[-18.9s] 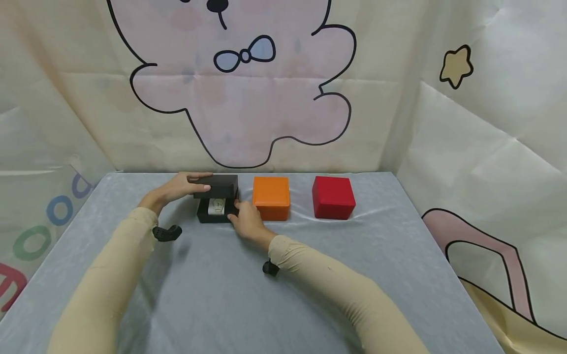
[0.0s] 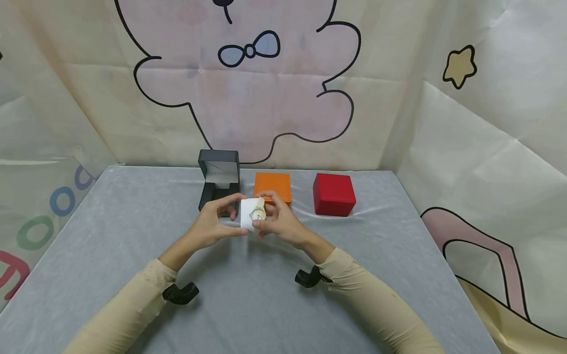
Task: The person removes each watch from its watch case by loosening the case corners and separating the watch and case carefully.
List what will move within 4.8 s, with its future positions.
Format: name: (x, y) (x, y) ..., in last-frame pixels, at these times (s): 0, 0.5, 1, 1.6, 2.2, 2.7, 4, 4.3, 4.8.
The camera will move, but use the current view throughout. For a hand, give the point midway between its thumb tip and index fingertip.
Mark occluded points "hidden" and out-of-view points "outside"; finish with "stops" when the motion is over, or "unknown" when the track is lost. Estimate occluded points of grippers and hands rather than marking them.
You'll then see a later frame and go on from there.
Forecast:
wristwatch with cream strap: (259, 213) (258, 211) (258, 208) (257, 216) (258, 217) (259, 215) (253, 224) (251, 228) (248, 234)
white watch cushion: (250, 213) (248, 212) (244, 206) (243, 203) (243, 203) (241, 203) (229, 206) (227, 207) (224, 211)
left hand: (250, 216) (248, 214) (244, 208) (241, 204) (242, 205) (240, 204) (228, 207) (226, 207) (223, 211)
right hand: (255, 209) (255, 204) (257, 201) (256, 202) (257, 210) (262, 208) (254, 215) (254, 220) (250, 226)

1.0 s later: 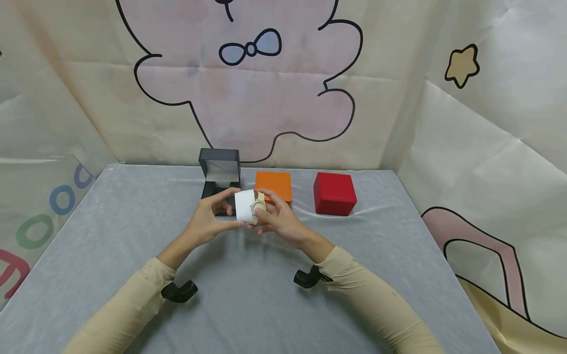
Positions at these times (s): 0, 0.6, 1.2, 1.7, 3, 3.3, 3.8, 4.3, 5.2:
wristwatch with cream strap: (259, 207) (258, 215) (258, 216) (260, 215) (254, 223) (252, 228) (249, 233) (242, 241) (230, 252)
white watch cushion: (245, 206) (244, 203) (244, 202) (242, 202) (230, 205) (227, 206) (225, 211) (221, 212) (218, 213)
left hand: (245, 207) (242, 204) (243, 204) (241, 203) (229, 206) (226, 206) (223, 211) (220, 212) (216, 213)
right hand: (258, 201) (257, 202) (258, 209) (263, 207) (255, 214) (254, 219) (251, 225) (246, 233) (236, 244)

